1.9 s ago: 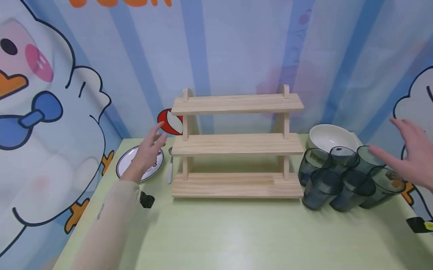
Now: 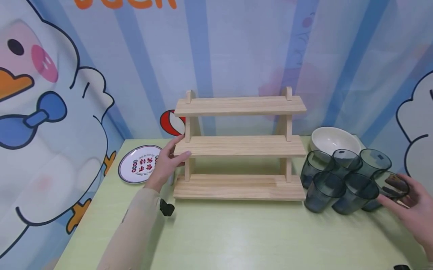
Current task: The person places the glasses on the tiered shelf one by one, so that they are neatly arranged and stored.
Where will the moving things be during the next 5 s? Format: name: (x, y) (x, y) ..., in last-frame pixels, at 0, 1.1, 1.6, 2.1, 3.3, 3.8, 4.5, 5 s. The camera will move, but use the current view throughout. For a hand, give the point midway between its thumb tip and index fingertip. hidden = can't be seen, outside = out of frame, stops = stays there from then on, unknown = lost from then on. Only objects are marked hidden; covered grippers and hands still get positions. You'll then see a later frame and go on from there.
blue-gray drinking glass: (385, 191) hidden hidden (379, 148) (263, 111) (244, 98) (229, 89) (225, 86)

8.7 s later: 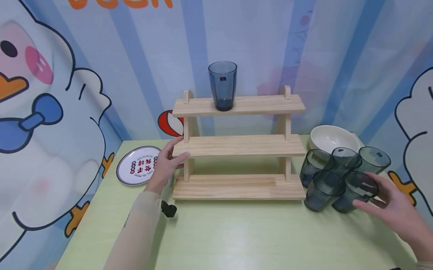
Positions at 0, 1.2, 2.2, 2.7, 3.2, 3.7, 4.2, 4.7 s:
blue-gray drinking glass: (355, 192) (354, 191) (378, 176) (346, 151) (319, 124) (296, 104) (281, 91) (274, 84)
right hand: (344, 179) (345, 180) (376, 168) (354, 143) (321, 116) (294, 97) (278, 83) (271, 76)

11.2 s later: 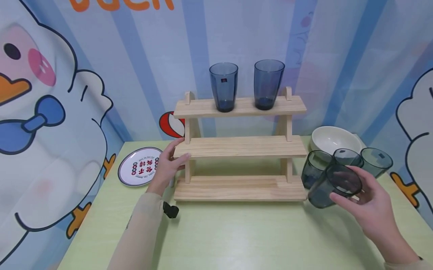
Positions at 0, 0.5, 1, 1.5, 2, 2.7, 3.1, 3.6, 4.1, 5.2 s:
blue-gray drinking glass: (334, 186) (313, 170) (284, 151) (260, 137) (242, 132) (233, 131) (230, 130) (227, 130) stops
right hand: (328, 175) (309, 160) (281, 142) (257, 128) (240, 122) (230, 121) (229, 120) (226, 119) (225, 119) (245, 125)

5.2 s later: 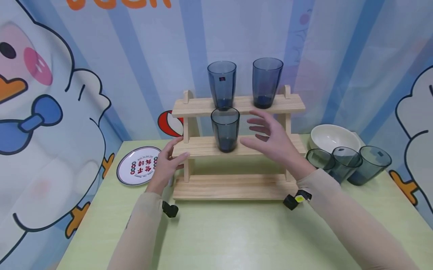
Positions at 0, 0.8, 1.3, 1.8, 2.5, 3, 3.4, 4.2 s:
blue-gray drinking glass: (369, 165) (369, 165) (369, 165) (369, 165) (369, 166) (369, 166) (373, 168) (392, 165)
right hand: (244, 124) (310, 134) (357, 138) (368, 150) (356, 155) (358, 155) (362, 157) (384, 155)

